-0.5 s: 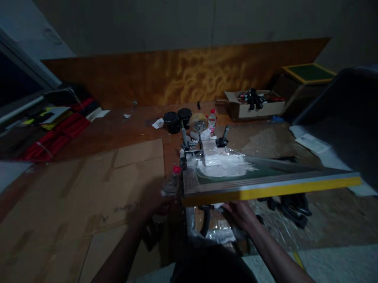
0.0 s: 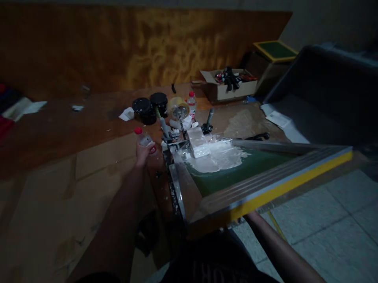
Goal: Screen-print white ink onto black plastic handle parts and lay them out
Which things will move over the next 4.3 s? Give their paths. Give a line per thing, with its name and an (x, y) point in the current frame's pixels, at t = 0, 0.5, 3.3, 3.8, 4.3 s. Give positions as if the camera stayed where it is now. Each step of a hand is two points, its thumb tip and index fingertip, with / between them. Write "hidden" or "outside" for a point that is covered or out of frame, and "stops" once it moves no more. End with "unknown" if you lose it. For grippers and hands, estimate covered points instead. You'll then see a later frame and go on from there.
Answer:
aluminium screen-printing frame: (236, 173) (236, 173) (236, 173) (233, 159) (229, 195)
black plastic handle: hidden hidden (247, 140) (221, 192) hidden
left hand: (155, 143)/(148, 139) (205, 210)/(197, 203) unknown
right hand: (225, 188)/(227, 183) (211, 191)/(205, 188) (239, 140)/(235, 137) (216, 187)/(206, 187) unknown

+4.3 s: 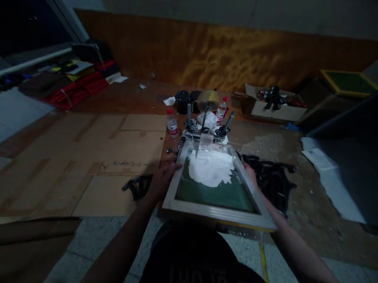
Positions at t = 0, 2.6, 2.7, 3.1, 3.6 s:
aluminium screen-printing frame: (211, 178) (218, 145) (218, 145) (225, 142) (205, 180)
black plastic handle: hidden (241, 166) (237, 166) (202, 180) hidden

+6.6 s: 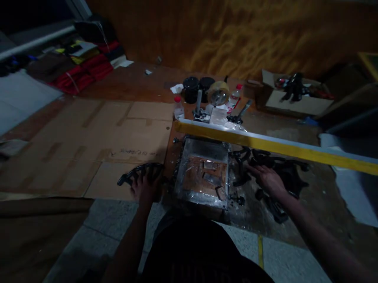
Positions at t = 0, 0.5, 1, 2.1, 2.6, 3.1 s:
aluminium screen-printing frame: (241, 138) (241, 138) (241, 138) (241, 138) (241, 138) (219, 168)
row of black plastic handles: (142, 174) (129, 162) (120, 130) (131, 106) stops
black plastic handle: (250, 169) (206, 170) (208, 171) (208, 171) (209, 171) hidden
left hand: (157, 178)/(146, 173) (152, 176)/(146, 170) (143, 150)/(139, 144) (138, 125)/(135, 120) (150, 135)/(149, 132) (184, 151)/(188, 155)
right hand: (257, 176)/(245, 168) (203, 175)/(199, 171) (145, 163)/(142, 158) (146, 159)/(143, 155) (189, 186)/(188, 167) (257, 155)/(251, 155)

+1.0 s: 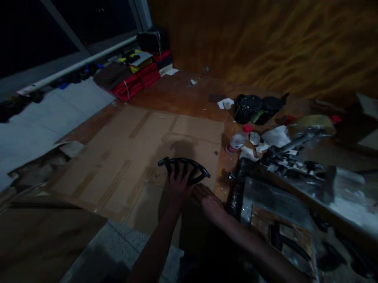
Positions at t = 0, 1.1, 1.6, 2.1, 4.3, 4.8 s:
aluminium screen-printing frame: (334, 200) (334, 200) (334, 200) (311, 249) (374, 224) (374, 224)
row of black plastic handles: (184, 168) (178, 122) stops
black plastic handle: (288, 243) (288, 243) (290, 245) hidden (238, 222) (225, 223)
black plastic handle: hidden hidden hidden hidden outside (333, 275)
left hand: (193, 183)/(189, 173) (185, 145)/(181, 138) (211, 172)/(205, 164) (299, 244)/(284, 234) (240, 229)/(230, 220) (237, 207)/(227, 206)
right hand: (196, 201)/(190, 191) (191, 190)/(187, 183) (260, 261)/(257, 228) outside/(375, 243) (319, 262)/(315, 259) (313, 257)/(300, 240)

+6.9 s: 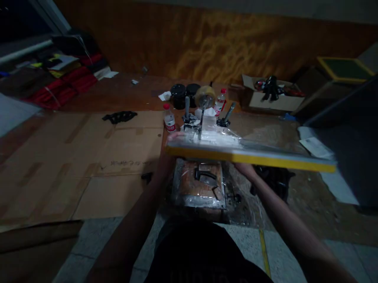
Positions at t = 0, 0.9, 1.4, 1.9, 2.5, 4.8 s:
aluminium screen-printing frame: (227, 149) (212, 142) (224, 136) (211, 172) (208, 173) (232, 140)
small ink squeegee: (209, 128) (209, 128) (209, 128) (209, 128) (206, 180) (212, 124)
black plastic handle: (204, 174) (137, 182) (139, 184) stops
black plastic handle: hidden (249, 164) (200, 175) hidden hidden hidden
left hand: (174, 138)/(183, 137) (145, 183)/(145, 184) (165, 136)/(171, 140) (179, 173)/(181, 167) (183, 178)/(181, 170) unknown

